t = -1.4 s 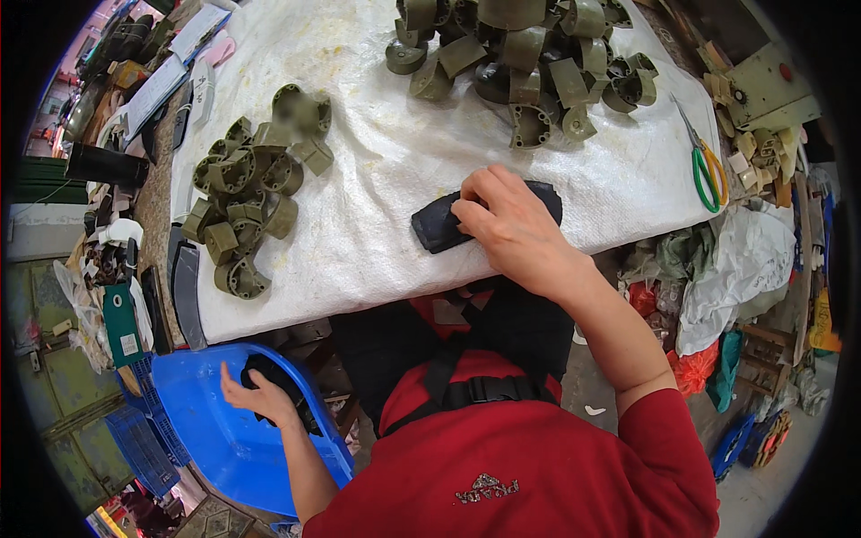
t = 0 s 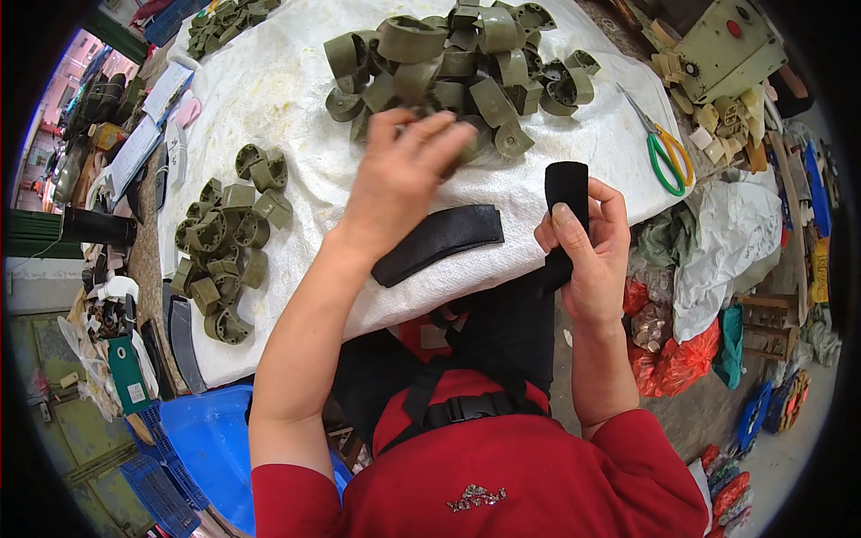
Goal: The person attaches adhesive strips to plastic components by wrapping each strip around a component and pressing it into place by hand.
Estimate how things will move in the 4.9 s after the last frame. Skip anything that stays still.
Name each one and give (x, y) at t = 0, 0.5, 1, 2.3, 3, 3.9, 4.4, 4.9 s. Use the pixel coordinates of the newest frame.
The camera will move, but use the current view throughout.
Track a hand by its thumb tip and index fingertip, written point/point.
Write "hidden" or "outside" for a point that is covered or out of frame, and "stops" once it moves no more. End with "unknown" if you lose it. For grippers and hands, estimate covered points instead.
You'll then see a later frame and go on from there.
black adhesive strip: (565, 215) (547, 223) hidden (527, 241) (522, 243) (444, 310) (428, 326) (436, 323)
olive plastic heel block: hidden (370, 160) (370, 160) (308, 188) (337, 224) (370, 299) (393, 329) (399, 328)
olive plastic heel block: (464, 140) (282, 188) (295, 227) (317, 209) stops
left hand: (431, 158)/(464, 130) (285, 189)/(277, 163) (293, 236)/(291, 204) (301, 201)/(310, 166) (310, 228)/(339, 198) (391, 312)/(370, 265) (400, 342)/(401, 304) (399, 344)/(407, 305)
right hand: (559, 213)/(569, 183) (548, 213)/(552, 191) unknown

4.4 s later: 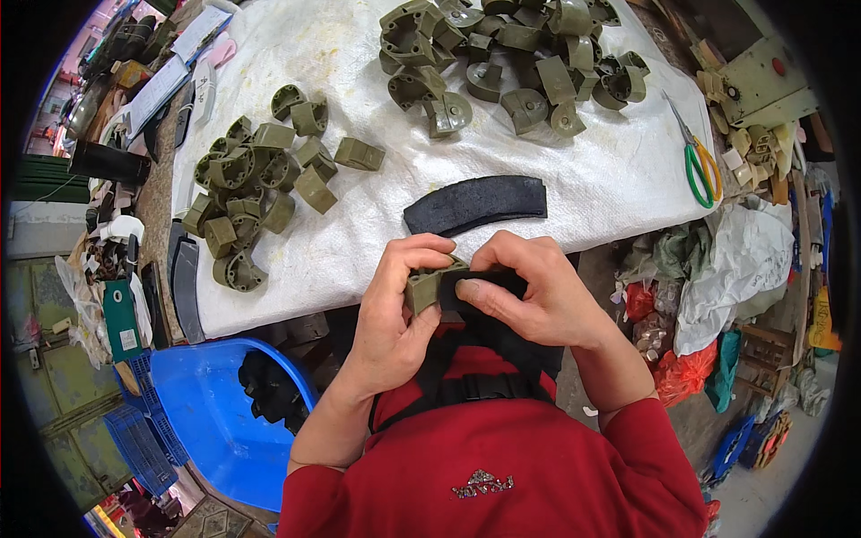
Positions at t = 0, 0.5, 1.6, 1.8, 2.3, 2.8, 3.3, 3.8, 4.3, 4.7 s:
black adhesive strip: (482, 285) (488, 284) (512, 249) (513, 253) (516, 247) (508, 251) (497, 271) (493, 282) (481, 265) (488, 285)
olive plastic heel block: (433, 288) (441, 287) (436, 280) (433, 287) (450, 278) (455, 295) (462, 282) (461, 273) (477, 288) (493, 298)
left hand: (432, 304)/(442, 263) (431, 306)/(449, 264) (452, 315)/(439, 284) (452, 329)/(441, 299) (476, 330)/(456, 297) (471, 345)/(452, 309) (489, 322)/(460, 295) (490, 294)/(442, 279) (485, 298)/(477, 244) (495, 310)/(489, 268)
right hand: (466, 293)/(481, 280) (473, 290)/(490, 279) (495, 277)/(478, 234) (489, 273)/(501, 266) (485, 270)/(483, 245) (499, 270)/(488, 249) (499, 267)/(497, 247) (505, 262)/(520, 258) (495, 293)/(505, 286) (503, 296)/(494, 208)

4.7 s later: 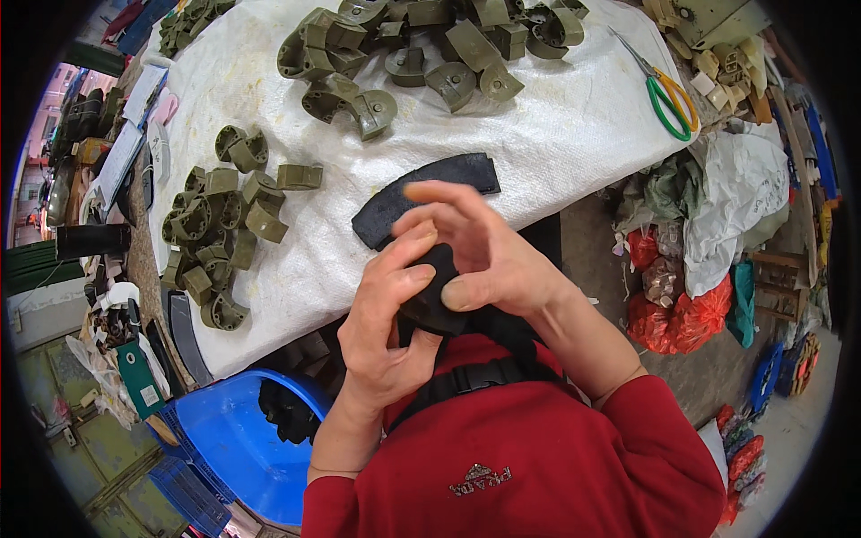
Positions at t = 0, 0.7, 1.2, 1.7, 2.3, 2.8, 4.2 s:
black adhesive strip: (433, 282) (432, 254) (416, 259) (376, 270) (369, 258) (363, 248) (380, 252)
olive plastic heel block: (430, 299) (430, 285) (396, 277) (392, 290) (379, 289) (374, 275) (391, 274)
left hand: (453, 304)/(424, 266) (446, 354)/(435, 234) (405, 301)/(385, 236) (375, 310)/(375, 226) (347, 272)/(357, 211) (293, 273)/(346, 205) (377, 267)/(362, 225)
right hand: (447, 292)/(425, 199) (441, 313)/(397, 270) (415, 267)/(370, 243) (399, 318)/(365, 251) (386, 280)/(355, 263) (409, 257)/(366, 228) (418, 258)/(390, 226)

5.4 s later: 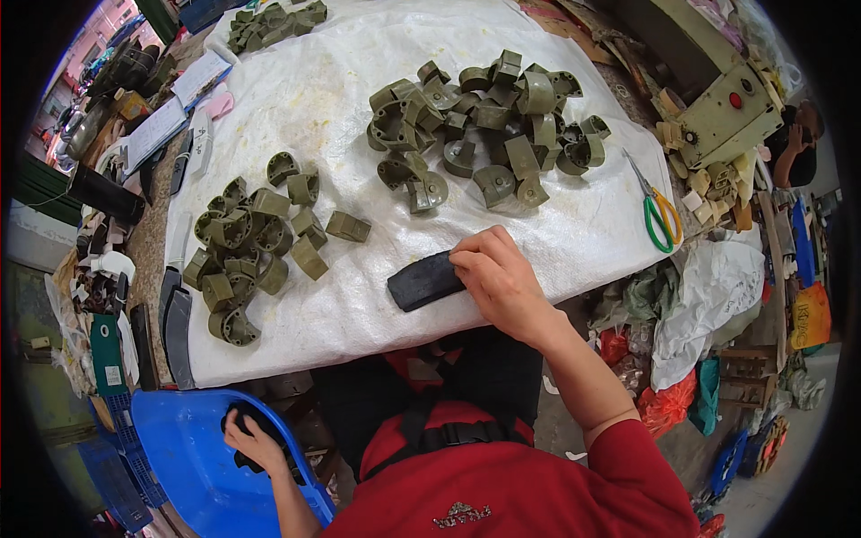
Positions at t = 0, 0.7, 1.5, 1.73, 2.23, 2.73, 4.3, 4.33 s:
black adhesive strip: (441, 274) (436, 277) (600, 229) (574, 252) (507, 271) (456, 319) (497, 285) (495, 285)
olive plastic heel block: (401, 169) (401, 169) (401, 169) (403, 170) (385, 192) (392, 321) hidden hidden
olive plastic heel block: (391, 128) (391, 128) (391, 128) (391, 128) (391, 128) (391, 128) (367, 182) (369, 192)
left hand: (245, 419)/(233, 411) (300, 354)/(294, 333) (412, 305)/(421, 278) (412, 196)/(407, 169) (388, 212)/(387, 189) (399, 328)/(403, 295) (375, 191)/(358, 147) (375, 203)/(355, 155)
right hand: (463, 274)/(457, 259) (443, 280)/(441, 276) (628, 207)/(621, 202) (583, 243)/(586, 223) (520, 267)/(515, 255) (453, 325)/(455, 314) (500, 284)/(506, 278) (498, 286)/(504, 279)

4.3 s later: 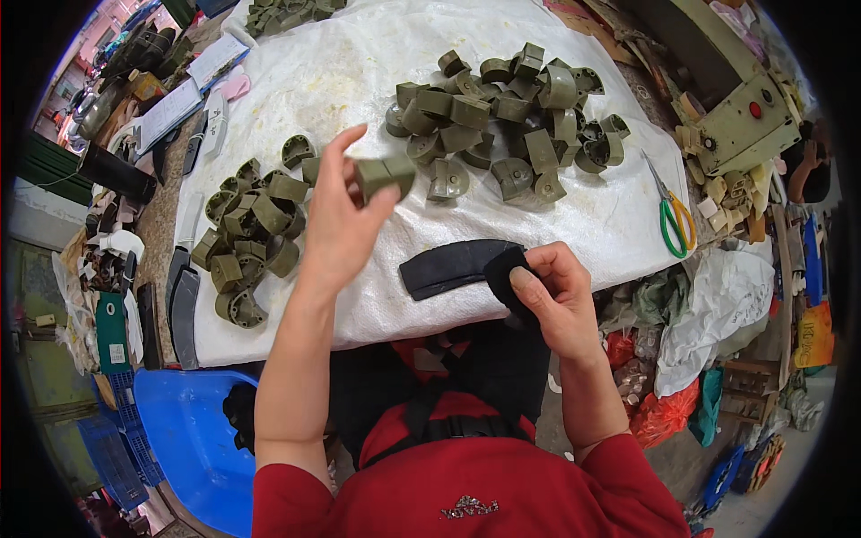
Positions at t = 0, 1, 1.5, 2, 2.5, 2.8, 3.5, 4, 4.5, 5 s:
black adhesive strip: (509, 277) (454, 336) (462, 330) (477, 295) (482, 287) (482, 289) (463, 326) (472, 323) (455, 324) (474, 359)
olive plastic heel block: (385, 176) (411, 342) (397, 319) (410, 330) (429, 332) (428, 328) (429, 335) (438, 315) (448, 344) (472, 373)
left hand: (391, 188)/(372, 139) (418, 355)/(425, 319) (427, 330)/(413, 304) (432, 360)/(417, 337) (448, 370)/(426, 342) (451, 364)/(424, 335) (458, 362)/(433, 347) (467, 337)/(435, 324) (450, 342)/(460, 304) (479, 369)/(484, 337)
right hand: (512, 278)/(518, 272) (438, 345)/(451, 332) (450, 356)/(474, 316) (471, 320)/(457, 276) (458, 316)/(438, 299) (466, 309)/(456, 299) (465, 322)/(471, 312) (478, 318)/(486, 307) (462, 344)/(474, 338) (478, 368)/(461, 308)

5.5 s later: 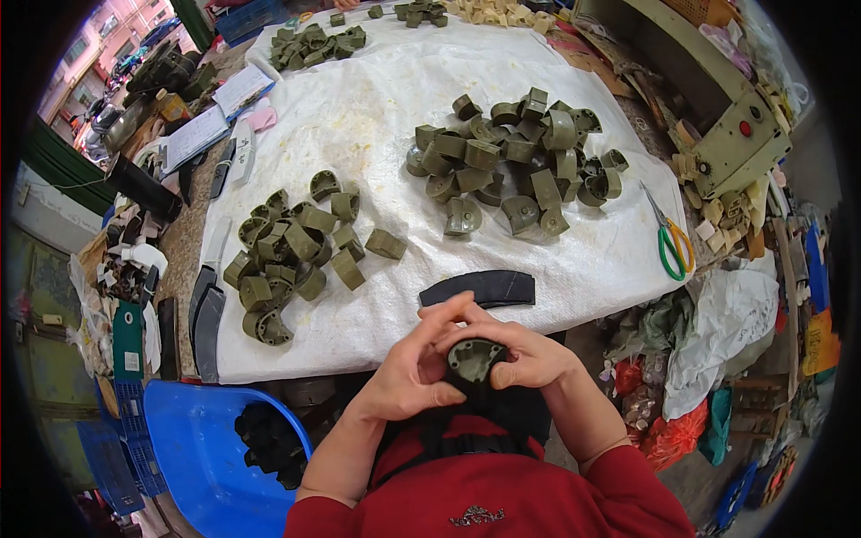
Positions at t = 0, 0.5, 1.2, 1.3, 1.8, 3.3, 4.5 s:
black adhesive strip: (474, 342) (434, 316) (445, 329) (445, 327) (432, 322) (449, 313) (337, 357)
olive plastic heel block: (475, 362) (440, 336) (449, 349) (448, 350) (440, 338) (450, 326) (326, 349)
left hand: (468, 402)/(467, 303) (458, 359)/(432, 291) (412, 327)/(443, 288) (402, 328)/(446, 291) (438, 327)/(437, 285) (448, 327)/(441, 295) (304, 357)/(309, 324)
right hand: (482, 392)/(439, 340) (454, 341)/(430, 315) (450, 355)/(433, 324) (453, 332)/(433, 328) (465, 342)/(433, 307) (464, 334)/(456, 300) (541, 401)/(509, 397)

